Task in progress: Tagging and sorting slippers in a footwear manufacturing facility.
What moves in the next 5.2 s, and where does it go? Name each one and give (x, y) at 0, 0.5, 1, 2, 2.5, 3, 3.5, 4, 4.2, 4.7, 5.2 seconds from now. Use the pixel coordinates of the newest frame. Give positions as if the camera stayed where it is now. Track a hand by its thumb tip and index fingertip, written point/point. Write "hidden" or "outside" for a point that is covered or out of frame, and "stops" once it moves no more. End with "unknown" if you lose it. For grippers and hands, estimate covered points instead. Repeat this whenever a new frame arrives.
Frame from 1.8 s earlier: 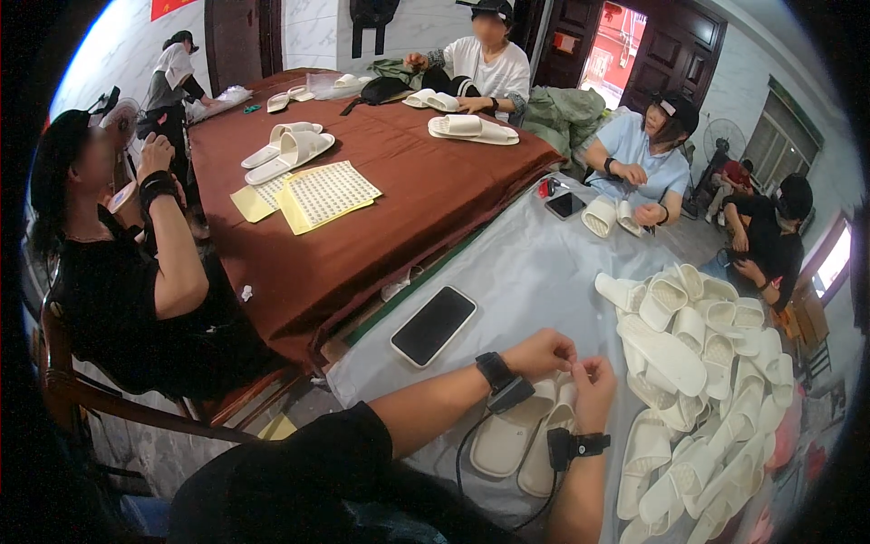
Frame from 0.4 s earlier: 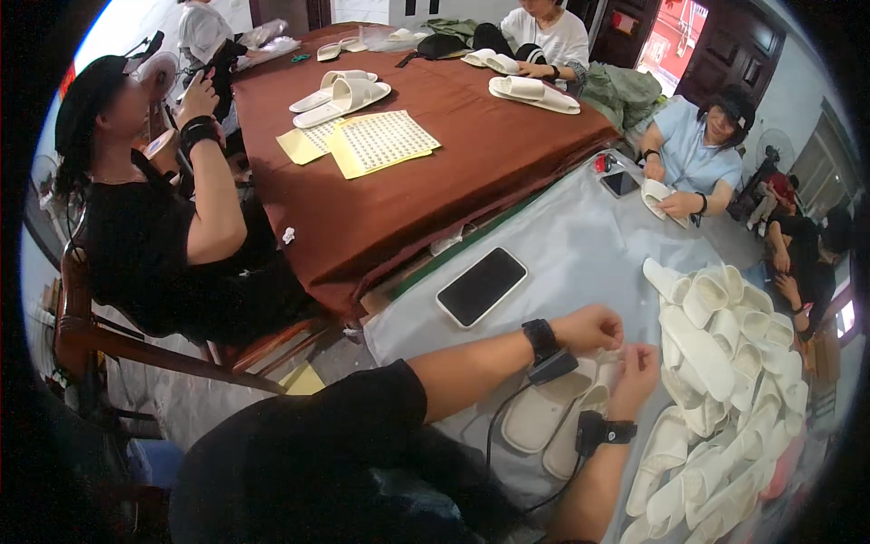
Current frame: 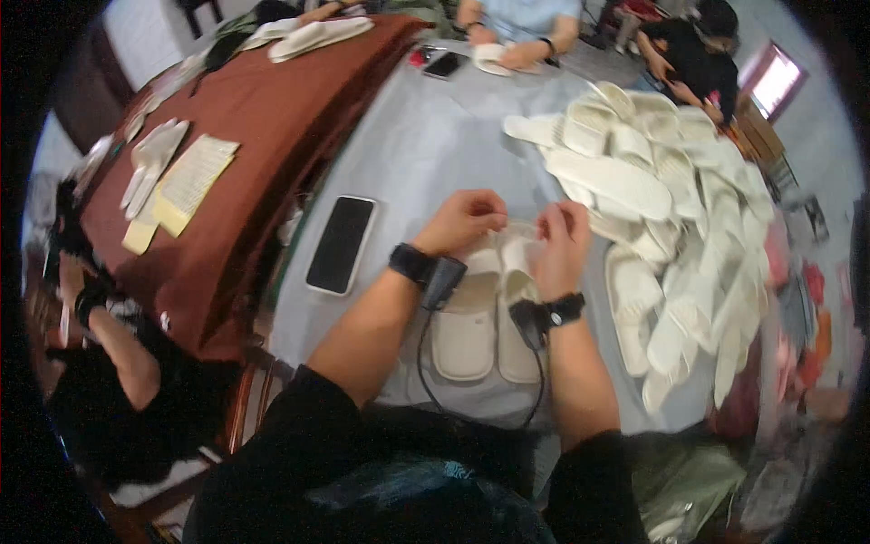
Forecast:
thin clear plastic tag fastener: (519, 224) (517, 227) (512, 226) (523, 227) (501, 223) (493, 223) (499, 217) (510, 231) (511, 230) (509, 230) (517, 221)
left hand: (505, 222)/(504, 220) (497, 202)/(496, 208) (492, 192)/(487, 212) (512, 223)/(510, 224) (496, 221)/(496, 221) (486, 221)/(487, 223) (493, 215)/(495, 216) (507, 223)/(508, 227) (509, 225)/(508, 230) (508, 229)/(507, 233) (512, 217)/(513, 222)
right hand: (552, 209)/(554, 206) (551, 209)/(552, 212) (548, 207)/(549, 211) (535, 219)/(535, 218) (513, 222)/(519, 220) (507, 223)/(513, 221) (511, 217)/(513, 217) (516, 226)/(518, 225) (516, 227)/(519, 227) (513, 228)/(516, 229) (525, 219)/(529, 218)

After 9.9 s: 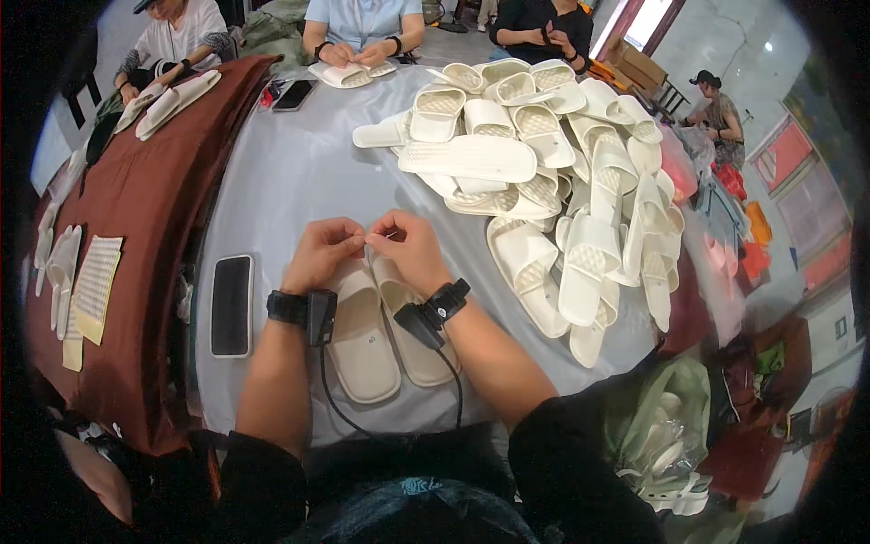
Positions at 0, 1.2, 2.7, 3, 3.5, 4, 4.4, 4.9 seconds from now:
right hand: (370, 238)/(377, 239) (382, 221)/(382, 223) (375, 230)/(376, 228) stops

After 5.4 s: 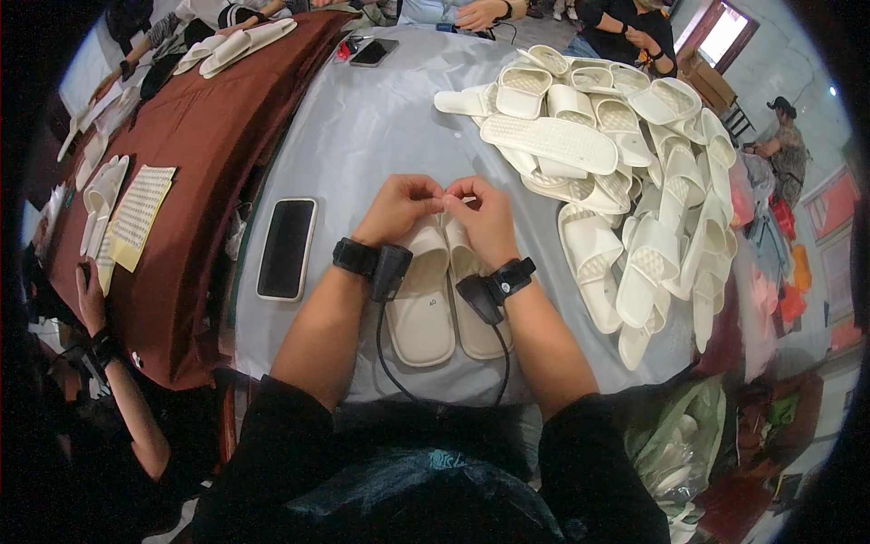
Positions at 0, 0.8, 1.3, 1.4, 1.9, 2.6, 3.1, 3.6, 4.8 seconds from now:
thin clear plastic tag fastener: (443, 204) (446, 195) (447, 196) (448, 193) (454, 195) stops
right hand: (447, 199)/(450, 197) (454, 196)/(455, 194) (453, 196)/(454, 194) (457, 193)/(456, 193) (458, 192)/(459, 191) (466, 191)/(466, 195) (468, 191)/(467, 194) (468, 189)/(467, 193) (461, 189)/(458, 194)

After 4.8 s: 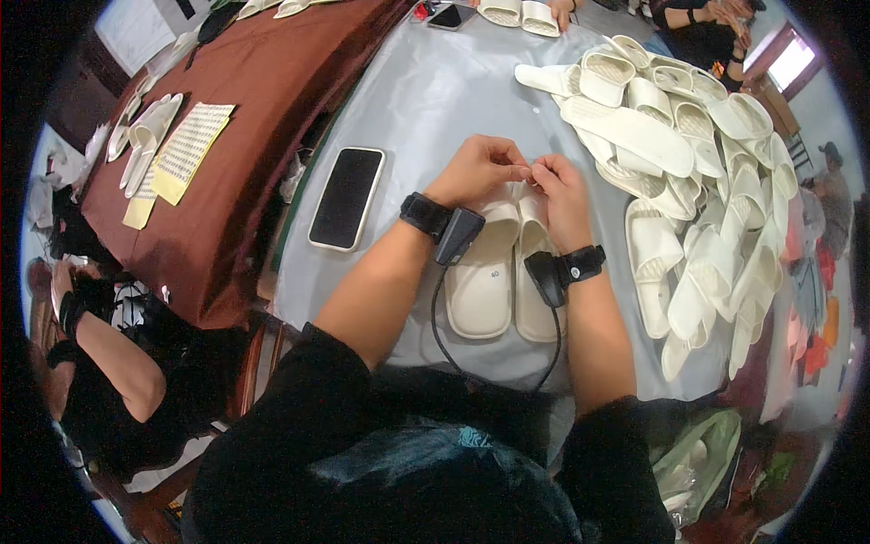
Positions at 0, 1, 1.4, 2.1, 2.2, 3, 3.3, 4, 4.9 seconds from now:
left hand: (530, 174)/(523, 176) (524, 163)/(524, 166) (521, 167)/(519, 170) (511, 170)/(512, 170) (512, 168)/(512, 169) (519, 166)/(517, 168) (520, 177)/(519, 177) (527, 169)/(527, 172) (525, 172)/(523, 176)

